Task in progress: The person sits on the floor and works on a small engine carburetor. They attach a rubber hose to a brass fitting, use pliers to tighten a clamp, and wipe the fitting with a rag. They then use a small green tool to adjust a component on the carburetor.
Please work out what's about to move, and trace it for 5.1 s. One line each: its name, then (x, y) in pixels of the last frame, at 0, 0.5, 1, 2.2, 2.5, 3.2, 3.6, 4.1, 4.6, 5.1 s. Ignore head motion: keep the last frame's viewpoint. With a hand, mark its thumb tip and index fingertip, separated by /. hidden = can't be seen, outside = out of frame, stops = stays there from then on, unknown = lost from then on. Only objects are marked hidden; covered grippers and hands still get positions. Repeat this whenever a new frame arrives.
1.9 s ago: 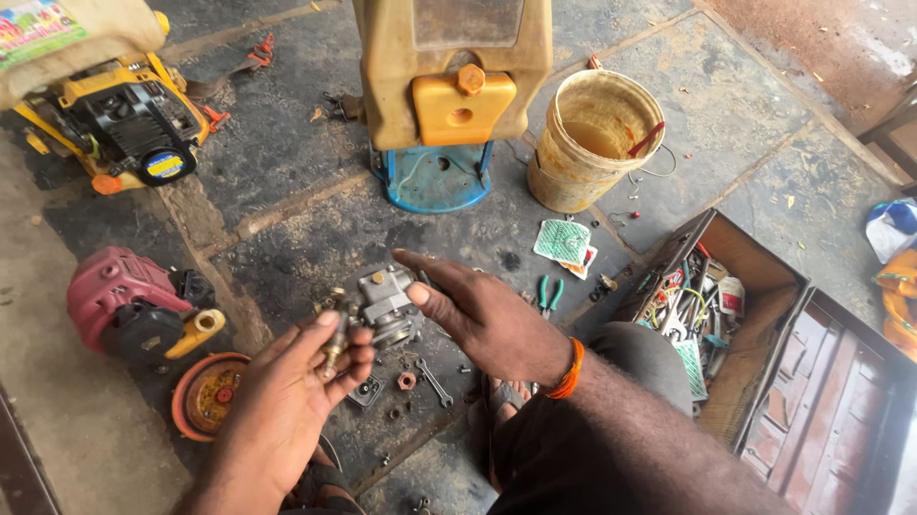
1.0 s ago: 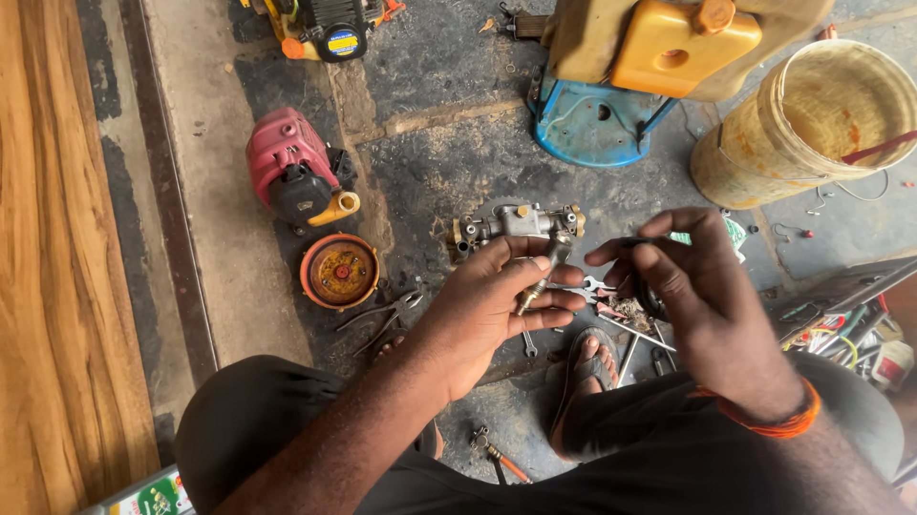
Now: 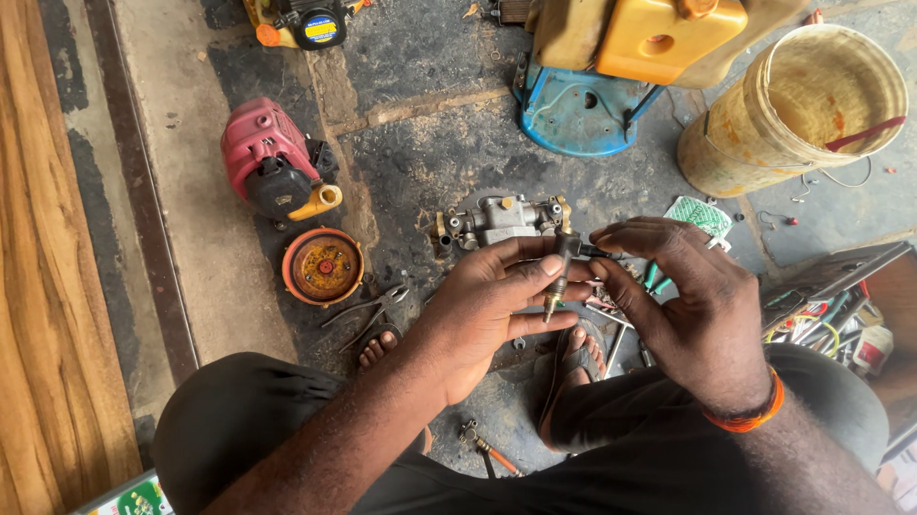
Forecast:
brass and metal flanged fitting: (559, 278) (559, 278) (560, 275) (580, 266) (584, 264) (556, 275) (569, 246) (562, 255) (552, 271) (564, 261)
curved black rubber hose with clamps: (596, 253) (586, 257) (592, 256) (598, 351) (599, 342) (574, 335) (582, 340) (583, 321) (580, 331) (588, 326)
left hand: (553, 258)/(570, 258) (553, 264)/(565, 263) (555, 267)/(561, 253) (558, 283)/(567, 244) (556, 274)/(574, 235) (552, 263)/(562, 255) (554, 280)/(561, 232) (546, 243)/(535, 223) (529, 218)/(565, 246) (508, 226)/(544, 280)
right hand: (599, 276)/(609, 243) (594, 279)/(600, 251) (600, 281)/(608, 250) (629, 267)/(606, 264) (635, 263)/(614, 259) (608, 281)/(595, 267) (615, 275)/(600, 263) (615, 259)/(602, 248) (595, 281)/(583, 267) (615, 268)/(602, 257)

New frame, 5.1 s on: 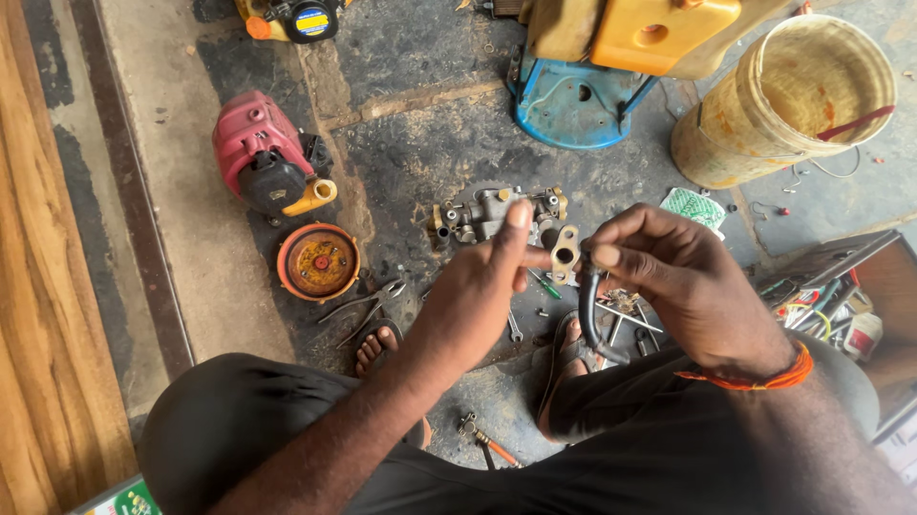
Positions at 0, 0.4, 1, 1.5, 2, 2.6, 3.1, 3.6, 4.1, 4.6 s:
brass and metal flanged fitting: (563, 250) (563, 272) (557, 237) (577, 229) (579, 241) (556, 236) (532, 227) (583, 259) (578, 236) (565, 267)
curved black rubber hose with clamps: (587, 315) (585, 316) (583, 319) (601, 319) (603, 314) (595, 321) (587, 292) (616, 283) (611, 287) (593, 254)
left hand: (507, 215)/(542, 271) (530, 213)/(568, 257) (507, 204)/(548, 258) (573, 271)/(571, 234) (552, 253)/(563, 292) (558, 256)/(555, 262) (545, 256)/(537, 234) (566, 257)/(566, 208) (551, 262)/(545, 222) (551, 235)/(564, 279)
right hand: (613, 257)/(600, 246) (606, 255)/(593, 247) (605, 259)/(590, 249) (622, 257)/(608, 246) (625, 248)/(614, 239) (607, 269)/(594, 260) (574, 273)/(561, 271) (601, 241)/(587, 258) (604, 245)/(591, 264) (591, 267)/(589, 249)

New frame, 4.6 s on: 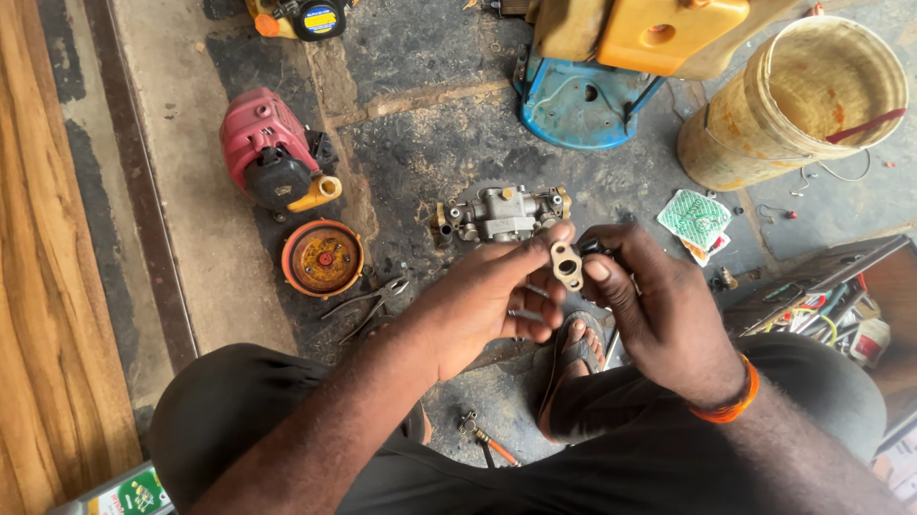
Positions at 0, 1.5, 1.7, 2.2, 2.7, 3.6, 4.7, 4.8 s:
brass and metal flanged fitting: (566, 265) (566, 235) (563, 230) (577, 225) (553, 253) (559, 234) (531, 266) (530, 265)
curved black rubber hose with clamps: (595, 252) (600, 225) (597, 265) (611, 223) (587, 251) (591, 225) (550, 268) (547, 266)
left hand: (552, 232)/(565, 277) (581, 272)/(577, 268) (563, 276)/(544, 241) (540, 222)/(543, 221) (557, 238)/(565, 260) (548, 231)/(563, 200) (512, 230)/(541, 263) (512, 231)/(541, 260)
right hand: (592, 265)/(591, 247) (600, 243)/(607, 228) (598, 247)/(591, 258) (614, 242)/(612, 244) (587, 263)/(598, 240) (590, 244)/(603, 220) (542, 283)/(558, 256) (538, 282)/(555, 257)

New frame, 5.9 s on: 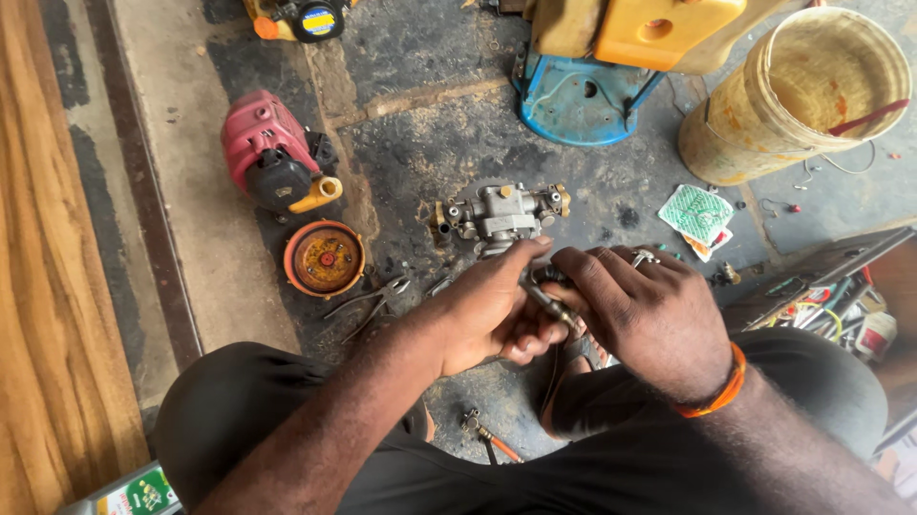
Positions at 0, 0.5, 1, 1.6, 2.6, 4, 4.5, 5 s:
brass and metal flanged fitting: (550, 302) (536, 272) (507, 254) (528, 269) (554, 263) (529, 288) (538, 286) (539, 262)
curved black rubber hose with clamps: (553, 275) (559, 277) (514, 332) (543, 351) (626, 198) (511, 268) (538, 220) (504, 175)
left hand: (544, 235)/(563, 313) (522, 233)/(545, 268) (479, 192)/(525, 249) (529, 226)/(544, 272) (544, 234)/(562, 261) (528, 226)/(551, 275) (524, 227)/(555, 264) (534, 236)/(561, 247)
right hand: (557, 299)/(566, 261) (543, 286)/(572, 274) (550, 281)/(554, 252) (549, 307)/(562, 253) (571, 254)/(582, 281) (536, 306)/(572, 261) (559, 273)/(582, 240) (587, 248)/(588, 226)

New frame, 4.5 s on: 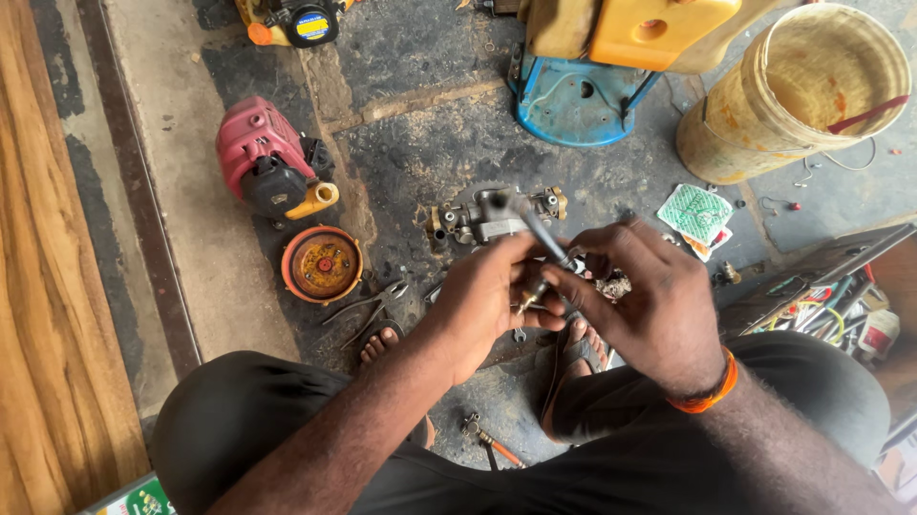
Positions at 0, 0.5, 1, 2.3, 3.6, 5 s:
brass and metal flanged fitting: (534, 292) (536, 267) (529, 265) (554, 282) (592, 284) (584, 265)
curved black rubber hose with clamps: (533, 226) (499, 180) (502, 179) (623, 207) (705, 241) (672, 187)
left hand: (519, 232)/(551, 269) (530, 241)/(557, 252) (522, 236)/(536, 229) (572, 260)/(559, 243) (604, 285)/(605, 313) (570, 242)/(587, 280)
right hand: (555, 279)/(578, 246) (583, 252)/(584, 230) (575, 260)/(579, 238) (568, 262)/(602, 263) (617, 268)/(632, 247) (625, 236)/(593, 285)

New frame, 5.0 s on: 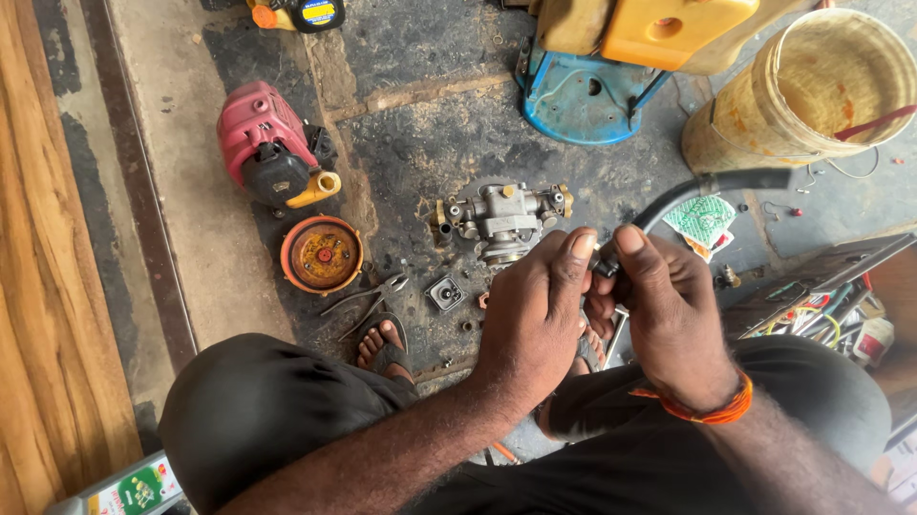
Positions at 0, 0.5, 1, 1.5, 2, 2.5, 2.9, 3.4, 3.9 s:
brass and metal flanged fitting: (593, 266) (567, 270) (554, 285) (550, 297) (524, 283) (528, 277) (537, 278) (547, 284) hidden
curved black rubber hose with clamps: (685, 190) (634, 195) (620, 203) (605, 203) (560, 177) (573, 184) (616, 190) (566, 284) (561, 272)
left hand: (581, 242)/(594, 281) (543, 216)/(559, 284) (544, 226)/(569, 302) (545, 245)/(592, 306) (517, 225)/(570, 273) (528, 227)/(570, 274) (544, 233)/(549, 291) (547, 254)/(551, 282) (540, 239)/(542, 277)
right hand: (636, 238)/(601, 286) (625, 234)/(595, 273) (625, 219)/(616, 218) (615, 227)/(606, 224) (604, 243)/(600, 225) (596, 249)/(597, 228) (562, 292)/(570, 218) (553, 302)/(577, 264) (549, 283)/(572, 275)

